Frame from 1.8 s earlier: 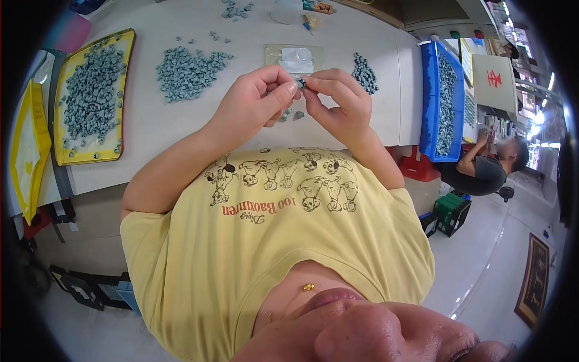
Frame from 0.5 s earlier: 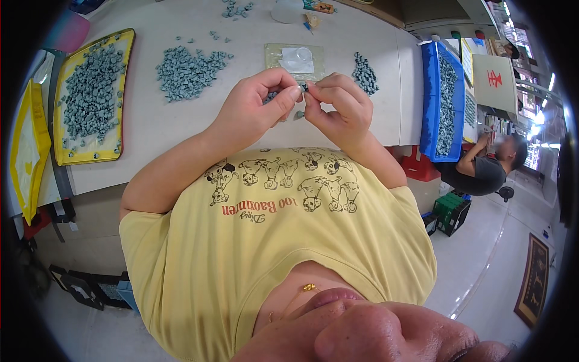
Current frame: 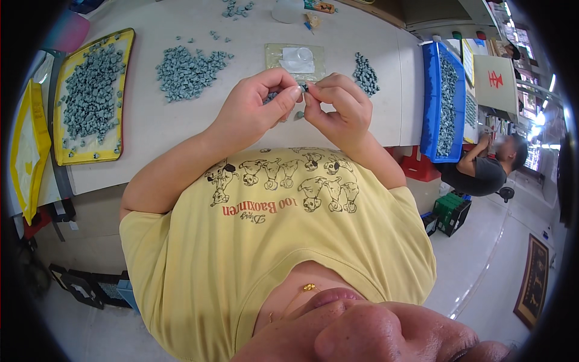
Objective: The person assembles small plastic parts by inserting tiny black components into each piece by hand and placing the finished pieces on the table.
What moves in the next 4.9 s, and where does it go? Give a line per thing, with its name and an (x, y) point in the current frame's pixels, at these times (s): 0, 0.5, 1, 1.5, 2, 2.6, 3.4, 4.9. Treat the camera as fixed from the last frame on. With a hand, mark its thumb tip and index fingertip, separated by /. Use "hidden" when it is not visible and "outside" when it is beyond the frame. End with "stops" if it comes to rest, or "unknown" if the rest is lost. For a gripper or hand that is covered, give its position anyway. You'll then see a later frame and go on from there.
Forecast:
handful of grey-blue plastic parts: (271, 95) (271, 96) hidden hidden hidden hidden hidden (278, 113)
right hand: (309, 93)/(312, 90) (311, 93)/(314, 90) (313, 92)/(312, 80) (316, 89)/(314, 79) (315, 92)/(315, 82) (318, 93)/(316, 84) (317, 97)/(315, 89) (312, 92)/(308, 83)

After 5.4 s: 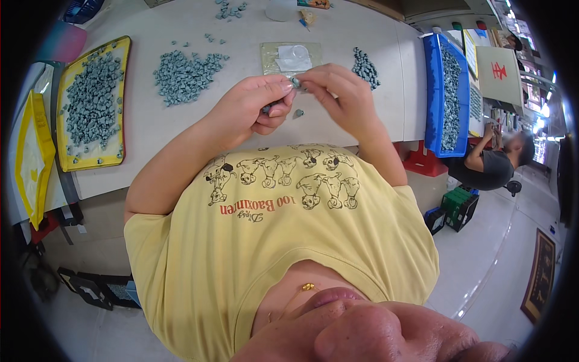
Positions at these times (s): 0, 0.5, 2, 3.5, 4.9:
small grey-blue plastic part: (295, 81) (352, 82) hidden hidden hidden
small grey-blue plastic part: hidden hidden (321, 60) (280, 74) (272, 75)
left hand: (288, 83)/(285, 102) (284, 96)/(296, 88) (294, 81)/(304, 85) (268, 68)/(265, 88) (262, 66)/(265, 89)
right hand: (314, 82)/(308, 74) (353, 86)/(349, 77) (331, 74)/(330, 63) (291, 80)/(293, 76) (278, 80)/(279, 74)

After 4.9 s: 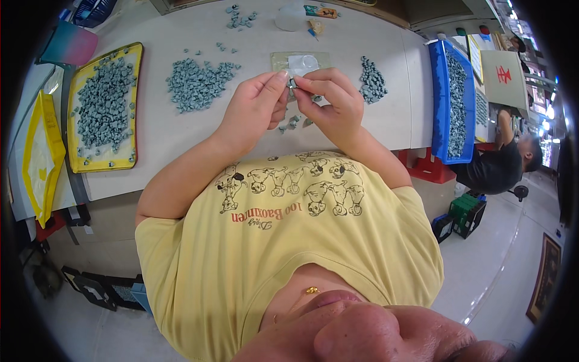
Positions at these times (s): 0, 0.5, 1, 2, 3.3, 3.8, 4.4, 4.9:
left hand: (282, 74)/(285, 97) (283, 76)/(280, 100) (292, 81)/(292, 103) (290, 87)/(291, 94) (283, 86)/(283, 97) stops
right hand: (298, 88)/(300, 82) (308, 88)/(304, 78) (336, 76)/(333, 67) (329, 81)/(326, 73) (322, 83)/(320, 76) (310, 85)/(307, 79) (336, 70)/(331, 63) (318, 83)/(313, 76)

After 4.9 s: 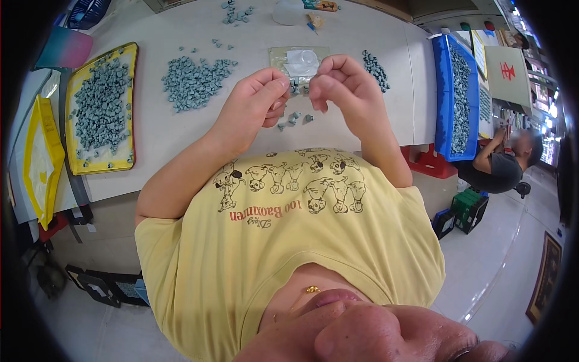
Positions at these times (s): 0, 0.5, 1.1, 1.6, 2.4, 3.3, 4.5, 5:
crumpled beige wad: (315, 20) (315, 20) (315, 20) (315, 20) (315, 20) (314, 70) (329, 66) (353, 32)
left hand: (285, 82)/(285, 92) (285, 80)/(284, 92) (283, 82)/(282, 93) (284, 84)/(285, 93) (288, 84)/(287, 92) (290, 93)/(287, 97) (294, 94)/(289, 89) (303, 110)/(299, 105)
right hand: (322, 77)/(316, 70) (340, 63)/(332, 74) (318, 72)/(318, 73) (301, 85)/(293, 77) (343, 32)/(342, 24) (310, 82)/(316, 71) (325, 69)/(328, 64) (353, 35)/(354, 27)

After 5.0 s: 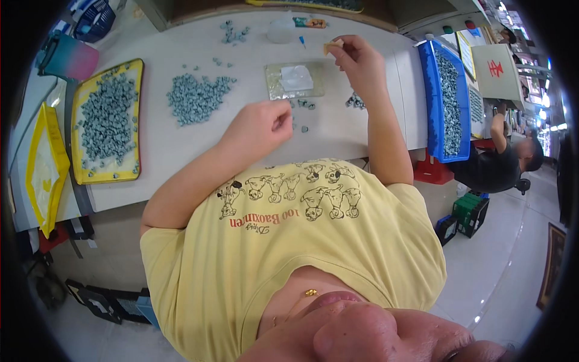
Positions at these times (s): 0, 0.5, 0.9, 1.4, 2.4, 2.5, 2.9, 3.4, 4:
left hand: (287, 122)/(284, 118) (404, 135)/(389, 135) (445, 218)/(432, 214) (439, 276)/(429, 270) (199, 292)/(190, 288) (195, 289)/(187, 284) (190, 275)/(184, 268) (204, 261)/(198, 253) (262, 226)/(254, 235)
right hand: (333, 50)/(334, 42) (471, 86)/(475, 75) (505, 163)/(505, 154) (500, 220)/(501, 213) (294, 251)/(291, 240) (286, 249)/(282, 240) (269, 237)/(265, 230) (292, 210)/(292, 203) (409, 251)/(409, 235)

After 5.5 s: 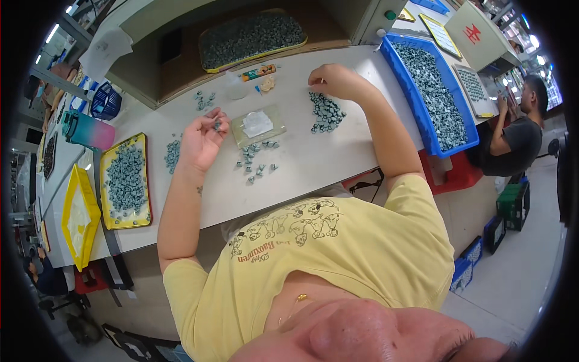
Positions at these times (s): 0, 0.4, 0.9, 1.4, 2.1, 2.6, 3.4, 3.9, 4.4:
clear plate with white patch: (258, 125) (258, 125) (254, 121) (250, 120) (253, 123) (254, 124) (243, 110) stops
handful of grey-blue plastic parts: (217, 125) (220, 134) hidden hidden hidden (225, 123) (228, 127) (229, 125) (234, 124)
small grey-blue plastic part: hidden hidden hidden hidden hidden hidden (248, 107) (250, 102) (254, 94)
left hand: (209, 113)/(217, 108) (219, 123)/(225, 115) (231, 146)/(234, 149) (219, 121)/(217, 110) (221, 122)/(222, 115) (223, 113)/(229, 107) (225, 110)/(232, 111) (225, 107)/(235, 106) (231, 106)/(241, 107)
right hand: (317, 87)/(315, 83) (302, 93)/(300, 88) (275, 133)/(265, 128) (264, 118)/(260, 112) (277, 104)/(262, 102) (279, 115)/(275, 110) (263, 112)/(251, 105) (260, 105)/(252, 101) (259, 94)/(258, 96)

